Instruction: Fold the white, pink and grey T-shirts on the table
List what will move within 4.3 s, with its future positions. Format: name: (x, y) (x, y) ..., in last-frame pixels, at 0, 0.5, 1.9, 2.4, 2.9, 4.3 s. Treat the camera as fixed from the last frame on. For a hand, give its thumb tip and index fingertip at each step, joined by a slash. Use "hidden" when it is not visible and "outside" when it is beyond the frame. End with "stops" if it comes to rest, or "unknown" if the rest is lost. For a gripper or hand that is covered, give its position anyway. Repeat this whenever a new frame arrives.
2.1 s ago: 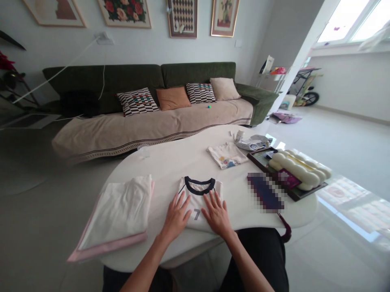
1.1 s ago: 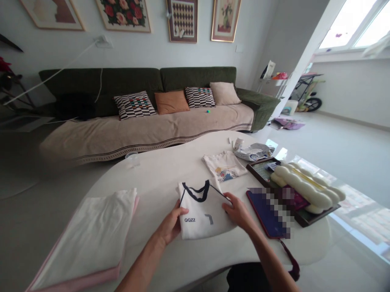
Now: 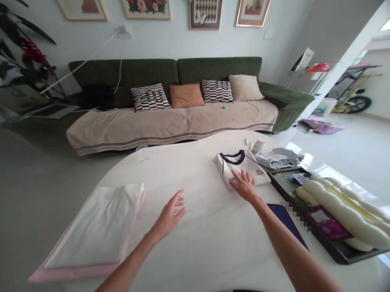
white T-shirt with pink print: (101, 225) (113, 219) (77, 271) (118, 222) (150, 185) (185, 230)
left hand: (184, 206)/(182, 190) (115, 198)/(122, 188) outside unknown
right hand: (231, 183)/(232, 173) (192, 267)/(193, 245) outside unknown

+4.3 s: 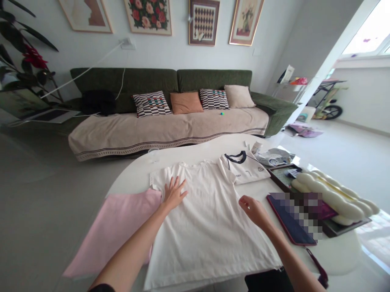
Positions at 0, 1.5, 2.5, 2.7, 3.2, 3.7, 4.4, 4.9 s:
white T-shirt with pink print: (204, 221) (204, 221) (198, 221) (198, 220) (213, 219) (213, 218) (213, 216) (213, 220)
left hand: (187, 192)/(186, 181) (154, 196)/(151, 187) unknown
right hand: (242, 202)/(240, 205) (168, 270)/(168, 241) (147, 287)/(140, 287) (161, 289)/(149, 282) (201, 273)/(193, 274) unknown

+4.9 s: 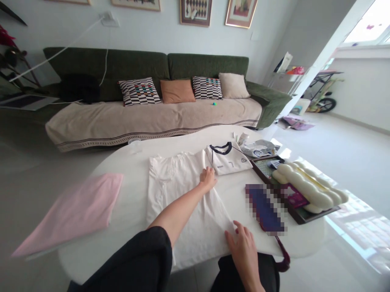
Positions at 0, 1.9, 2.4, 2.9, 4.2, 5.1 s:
white T-shirt with pink print: (189, 211) (175, 208) (178, 207) (174, 203) (171, 206) (171, 206)
left hand: (217, 178)/(216, 173) (185, 156)/(184, 156) (189, 153)/(189, 153) (179, 158)/(174, 157) (185, 174)/(182, 161) (177, 180)/(174, 165)

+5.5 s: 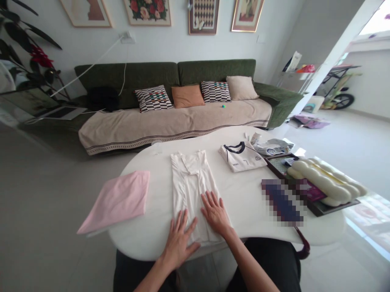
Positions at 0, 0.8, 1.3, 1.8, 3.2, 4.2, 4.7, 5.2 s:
white T-shirt with pink print: (195, 196) (197, 218) (195, 216) (195, 201) (194, 225) (181, 225) (210, 207) (205, 203)
left hand: (196, 244)/(196, 219) (165, 284)/(192, 267) (175, 213)/(181, 214) (177, 180)/(179, 179) (187, 200)/(183, 188) (165, 204)/(170, 204) (196, 182)/(194, 176) (187, 211)/(181, 203)
right hand: (202, 210)/(202, 196) (234, 266)/(220, 257) (220, 200)/(210, 201) (209, 177)/(206, 176) (197, 211)/(198, 194) (206, 247)/(188, 231) (229, 240)/(224, 231) (229, 195)/(230, 191)

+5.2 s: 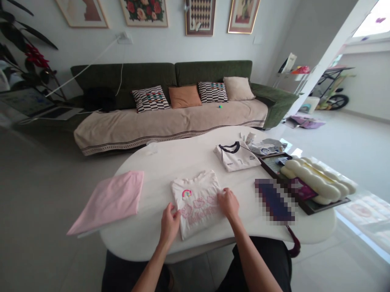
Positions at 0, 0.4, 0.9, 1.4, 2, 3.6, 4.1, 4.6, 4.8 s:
white T-shirt with pink print: (198, 203) (209, 220) (223, 214) (242, 152) (242, 157) stops
pink T-shirt: (113, 200) (113, 200) (113, 200) (113, 200) (113, 200) (126, 220) (153, 188) (176, 159) (170, 119)
left hand: (180, 211)/(175, 203) (190, 220)/(188, 209) (204, 203)/(203, 194) (227, 154)/(220, 151) (159, 183)/(160, 177) (70, 262)/(84, 254) unknown
right hand: (222, 194)/(223, 191) (230, 207)/(231, 210) (240, 199)/(234, 196) (257, 149)/(255, 144) (230, 171)/(229, 164) (168, 220)/(170, 223) unknown

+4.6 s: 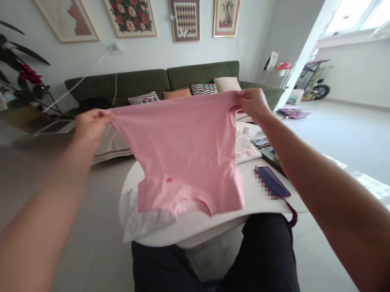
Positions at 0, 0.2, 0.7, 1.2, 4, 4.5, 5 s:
pink T-shirt: (186, 154) (180, 120) (197, 189) (197, 189) (214, 190) (214, 194) (212, 188)
left hand: (112, 110)/(108, 114) (95, 118)/(91, 112) (151, 218)/(158, 211) (152, 200)/(150, 191) (181, 155)/(180, 152) (174, 162)/(174, 161) (192, 168)/(190, 160)
right hand: (242, 92)/(239, 96) (258, 95)/(252, 96) (244, 203)/(239, 197) (208, 209)/(207, 195) unknown

